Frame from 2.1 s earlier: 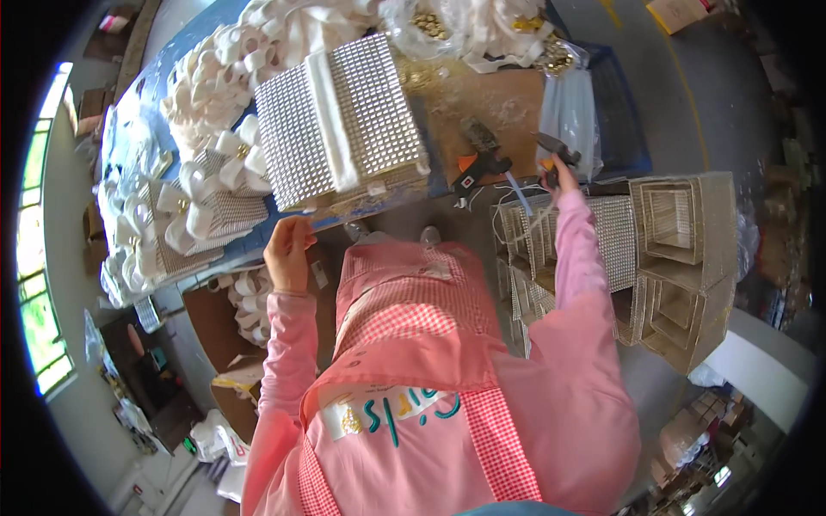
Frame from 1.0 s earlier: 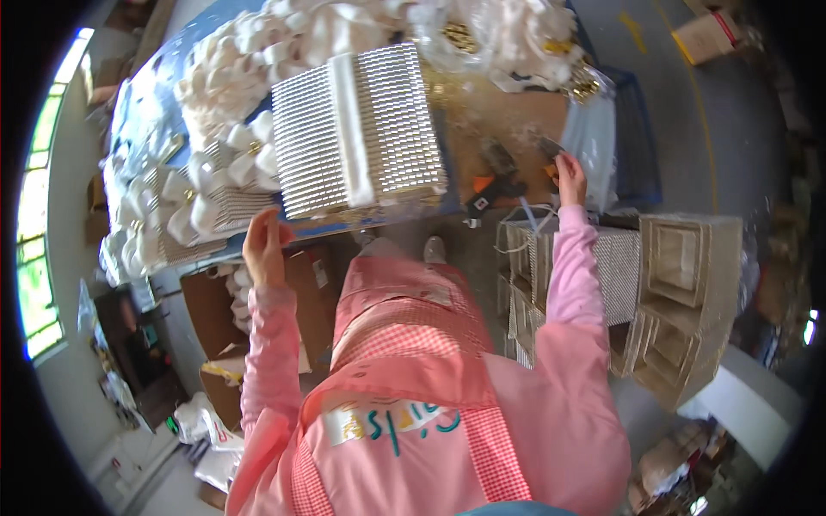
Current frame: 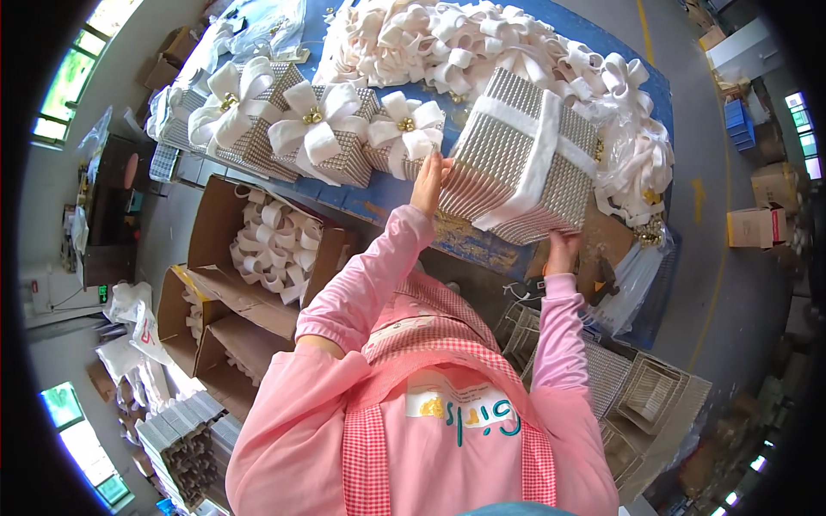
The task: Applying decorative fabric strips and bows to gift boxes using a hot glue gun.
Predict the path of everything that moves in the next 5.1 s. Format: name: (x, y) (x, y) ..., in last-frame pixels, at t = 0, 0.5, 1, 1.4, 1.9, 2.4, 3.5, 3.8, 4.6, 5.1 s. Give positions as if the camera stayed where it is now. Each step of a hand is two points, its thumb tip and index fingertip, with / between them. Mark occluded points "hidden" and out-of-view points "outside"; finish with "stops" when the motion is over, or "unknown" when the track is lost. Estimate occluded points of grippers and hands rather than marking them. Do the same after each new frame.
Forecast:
large gray glue gun with orange trigger: (584, 274) (584, 274) (584, 274) (572, 262) (583, 266) (568, 284) hidden hidden (619, 279) (602, 171)
large white fabric bow: hidden hidden hidden hidden hidden hidden hidden hidden (240, 265) (173, 201)
left hand: (438, 155)/(456, 163) (416, 124)/(415, 115) (409, 125)/(405, 120) (375, 126)/(379, 113) (379, 153)/(375, 161) (335, 295)/(338, 300) (285, 282)/(293, 281) (281, 281)/(288, 277) (237, 284)/(244, 281) (185, 226)/(189, 214)
right hand: (556, 228)/(576, 212) (545, 248)/(569, 233) (549, 302)/(553, 297) (547, 259)/(551, 267) (584, 266)/(578, 262) (609, 264)/(595, 255) (587, 231)/(587, 240) (569, 212)/(568, 219) (629, 287)/(634, 285) (602, 216)/(596, 214)

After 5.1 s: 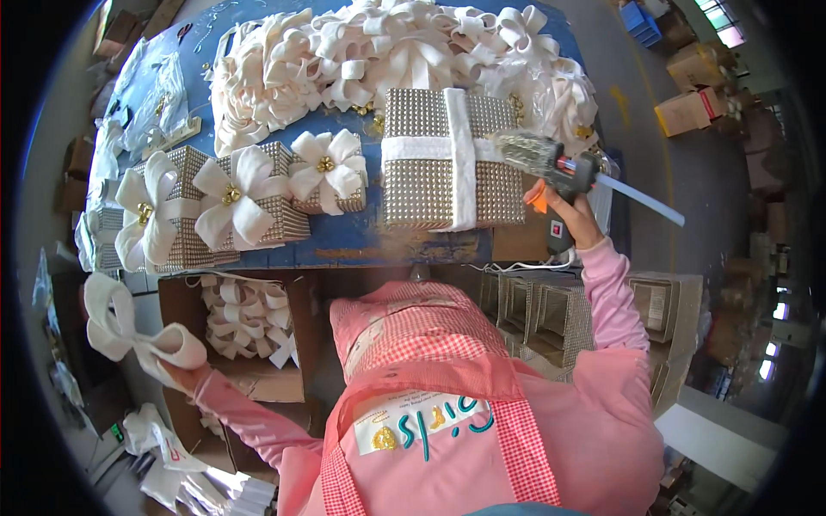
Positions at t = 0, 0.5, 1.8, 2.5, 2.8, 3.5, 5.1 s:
large gray glue gun with orange trigger: (555, 168) (533, 163) (535, 158) (540, 174) (557, 177) (569, 178) (566, 175)
large white fabric bow: (139, 335) (180, 235) (228, 169) (257, 154) (322, 118) (460, 136) (457, 147)
left hand: (162, 355)/(160, 339) (180, 269)/(176, 256) (217, 205)/(214, 181) (247, 191)/(245, 169) (320, 155)/(320, 142) (443, 151)/(430, 138) (412, 171)/(408, 175)
right hand: (554, 189)/(547, 187) (537, 180)/(536, 184) (531, 178)/(531, 181) (537, 195)/(528, 195) (573, 198)/(546, 191) (558, 184)/(555, 178) (562, 183)/(552, 177)

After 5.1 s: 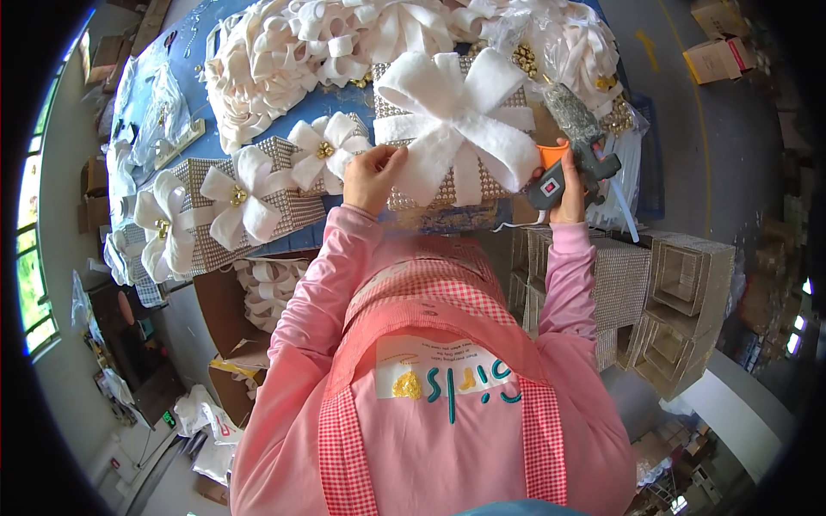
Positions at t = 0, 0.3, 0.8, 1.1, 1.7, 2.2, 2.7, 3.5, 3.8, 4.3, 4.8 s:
large gray glue gun with orange trigger: (581, 142) (590, 149) (613, 183) (611, 175) (585, 140) (540, 127) (540, 136) (535, 131) (540, 127) (626, 152) (557, 187)
left hand: (409, 153)/(407, 155) (403, 133)/(399, 128) (463, 128)/(460, 116) (464, 131)/(463, 116) (459, 148)/(465, 132) (426, 180)/(420, 148) (424, 193)/(410, 155) (422, 193)/(410, 157) (421, 193)/(410, 157) (386, 179)/(387, 158) (340, 115)/(338, 117)
right hand: (576, 153)/(567, 143) (588, 161)/(578, 151) (614, 197)/(600, 184) (610, 197)/(601, 177) (590, 171)/(575, 160) (541, 158)/(547, 150) (544, 167)/(551, 155) (540, 159)/(548, 153) (543, 157)/(551, 153) (635, 173)/(611, 170) (558, 193)/(552, 195)

